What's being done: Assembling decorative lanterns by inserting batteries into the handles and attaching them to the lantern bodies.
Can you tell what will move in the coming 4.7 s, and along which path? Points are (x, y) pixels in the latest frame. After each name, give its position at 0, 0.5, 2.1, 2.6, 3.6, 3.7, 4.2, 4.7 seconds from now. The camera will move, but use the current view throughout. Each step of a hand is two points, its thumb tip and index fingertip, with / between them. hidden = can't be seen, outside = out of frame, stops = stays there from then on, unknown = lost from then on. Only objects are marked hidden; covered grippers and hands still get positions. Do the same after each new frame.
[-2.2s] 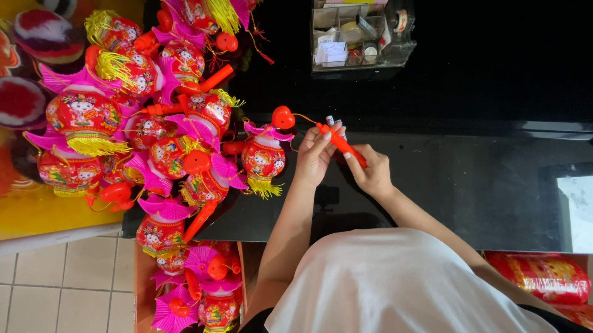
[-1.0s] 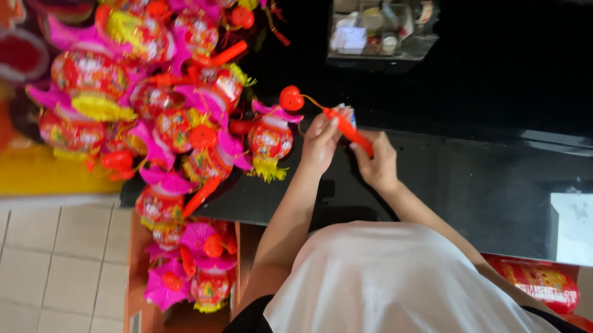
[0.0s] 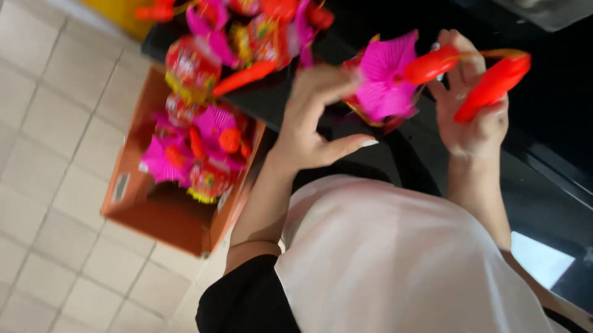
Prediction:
red lantern with pink roof: (382, 83) (213, 154) (172, 173) stops
red lantern handle: (491, 88) (223, 101) hidden hidden hidden hidden hidden hidden
red lantern with pink roof: hidden hidden hidden outside (445, 78) (455, 74) (446, 76) (481, 79)
left hand: (373, 138)/(356, 85) (203, 158)/(179, 148) outside outside (411, 103)/(424, 42) (414, 72)/(437, 37) (431, 89)/(413, 75) (385, 87)/(401, 19)
right hand: (504, 108)/(457, 38) (248, 116)/(239, 105) (417, 118)/(409, 108) (502, 139)/outside (481, 79)/(520, 41) (484, 74)/(524, 41) (454, 84)/(494, 51) (497, 107)/(533, 62)

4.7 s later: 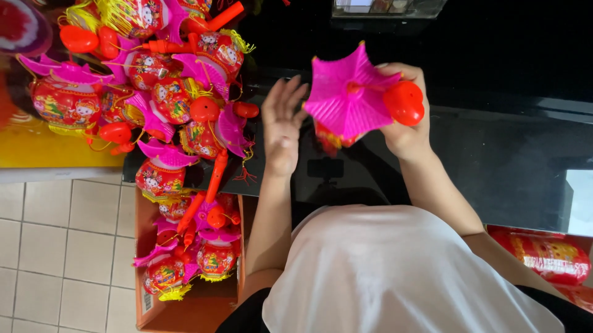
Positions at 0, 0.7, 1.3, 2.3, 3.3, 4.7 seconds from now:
red lantern with pink roof: (345, 109) (299, 121) (273, 124) stops
red lantern handle: hidden (379, 136) (372, 127) (369, 128) (360, 108) (359, 108)
left hand: (285, 141)/(281, 84) (311, 127)/(293, 116) (323, 133)/(293, 122) (365, 111)/(371, 99) (333, 96)/(342, 84) (336, 98)/(342, 86)
right hand: (376, 119)/(385, 75) (368, 126)/(365, 105) (376, 112)/(356, 120) (368, 118)/(354, 120) (378, 125)/(377, 124) (379, 119)/(373, 120)

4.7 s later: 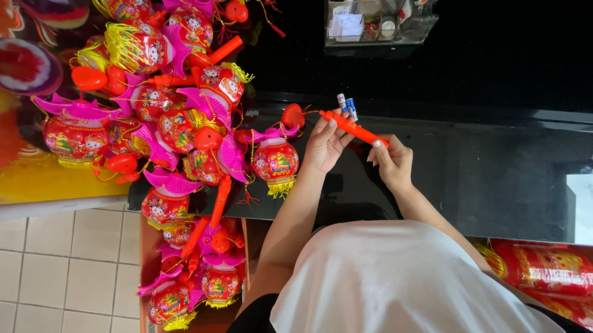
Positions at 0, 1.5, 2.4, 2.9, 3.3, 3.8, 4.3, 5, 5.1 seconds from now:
red lantern handle: (357, 130) (324, 135) (330, 136) (339, 138) (338, 138) (340, 139) (340, 140) (333, 138) (333, 136)
blue and white battery: (342, 102) (342, 102) (347, 103) (348, 104) (349, 106) (352, 108) (352, 107) hidden hidden
left hand: (334, 121)/(339, 109) (317, 126)/(314, 125) (330, 123)/(323, 125) (344, 133)/(331, 132) (345, 133)/(330, 131) (349, 136)/(332, 133) (349, 135)/(332, 133) (338, 131)/(324, 131) (338, 130)/(324, 131)
right hand: (376, 140)/(371, 141) (354, 126)/(360, 108) (347, 96)/(347, 88) (353, 95)/(351, 86) (355, 97)/(352, 89) (356, 95)/(352, 90) (359, 93)/(354, 87) (339, 114)/(333, 107) (343, 110)/(335, 103)

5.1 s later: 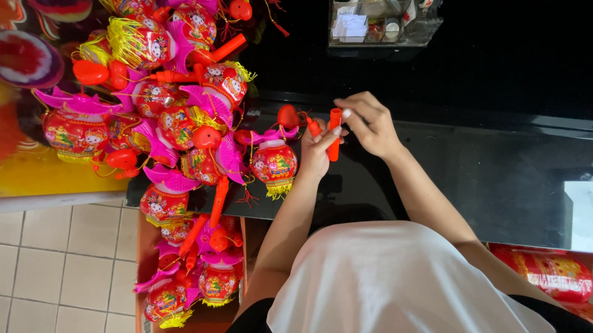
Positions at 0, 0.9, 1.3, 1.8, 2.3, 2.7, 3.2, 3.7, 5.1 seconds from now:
red lantern handle: (335, 135) (335, 134) (337, 136) (339, 138) (348, 144) (346, 148) (355, 145) (336, 137) (342, 143)
blue and white battery: hidden (370, 92) (355, 95) (349, 112) (367, 122) (362, 123) (372, 129) (363, 104) (357, 117)
left hand: (340, 130)/(326, 130) (342, 131)/(327, 131) (345, 131)/(328, 131) (348, 133)/(330, 131) (361, 146)/(342, 139) (364, 147)/(343, 139) (364, 153)/(346, 147) (346, 133)/(327, 132) (352, 142)/(331, 140)
right hand: (346, 110)/(338, 102) (369, 94)/(370, 69) (353, 95)/(356, 75) (354, 107)/(349, 105) (366, 119)/(366, 106) (362, 123)/(360, 105) (372, 123)/(370, 112) (363, 99)/(383, 88) (354, 110)/(362, 102)

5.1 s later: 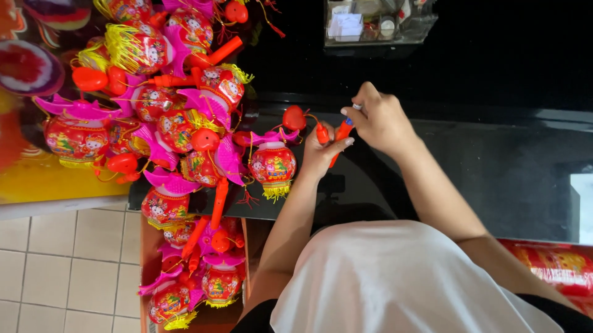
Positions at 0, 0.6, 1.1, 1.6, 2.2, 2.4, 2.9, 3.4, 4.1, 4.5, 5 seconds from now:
red lantern handle: (339, 142) (338, 149) (338, 139) (340, 138) (339, 130) (338, 129) (334, 124) (345, 134) (350, 131) (353, 134) (348, 130)
blue and white battery: (352, 117) (351, 121) (349, 110) (351, 114) (351, 116) (344, 114) (328, 109) hidden hidden hidden hidden
left hand: (349, 141)/(329, 140) (350, 146)/(329, 147) (351, 134)/(331, 140) (351, 138)/(330, 143) (349, 135)/(329, 139) (348, 135)/(330, 140) (341, 116)/(325, 127) (326, 114)/(337, 110) (341, 122)/(340, 108) stops
right hand: (349, 109)/(357, 101) (350, 113)/(357, 109) (348, 101)/(357, 96) (345, 104)/(359, 101) (351, 112)/(367, 108) (343, 120)/(349, 121) (335, 144)/(345, 107) (345, 142)/(346, 126) (361, 137)/(351, 125) (364, 134)/(353, 132) (360, 139)/(356, 134)

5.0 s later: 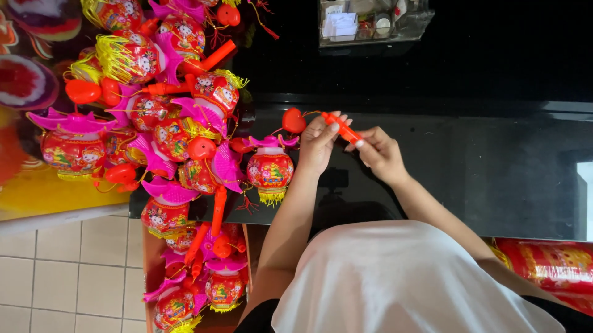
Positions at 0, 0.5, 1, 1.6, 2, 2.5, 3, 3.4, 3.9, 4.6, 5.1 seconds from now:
red lantern with pink roof: (271, 169) (271, 169) (271, 169) (271, 169) (271, 169) (279, 153) (297, 137) (312, 178) (313, 150) (346, 176) (337, 175)
red lantern handle: (347, 132) (349, 130) (347, 131) (352, 143) (352, 137) (370, 141) (376, 136) (375, 138) (367, 143) (372, 154) (386, 168)
left hand: (337, 126)/(337, 113) (342, 125)/(341, 108) (341, 127)/(339, 110) (342, 130)/(339, 114) (346, 132)/(340, 113) (347, 173)/(344, 159) (313, 139)/(280, 119) (289, 151)/(320, 147) (293, 140)/(309, 133) (355, 202)/(345, 161) (335, 202)/(337, 189)
right hand: (359, 142)/(355, 136) (361, 136)/(349, 131) (359, 140)/(359, 129) (360, 141)/(347, 137) (346, 146)/(348, 132) (366, 148)/(366, 136) (383, 132)/(365, 137) (378, 129)/(363, 132) (370, 133)/(356, 140) (367, 157)/(359, 143) (381, 191)/(378, 185)

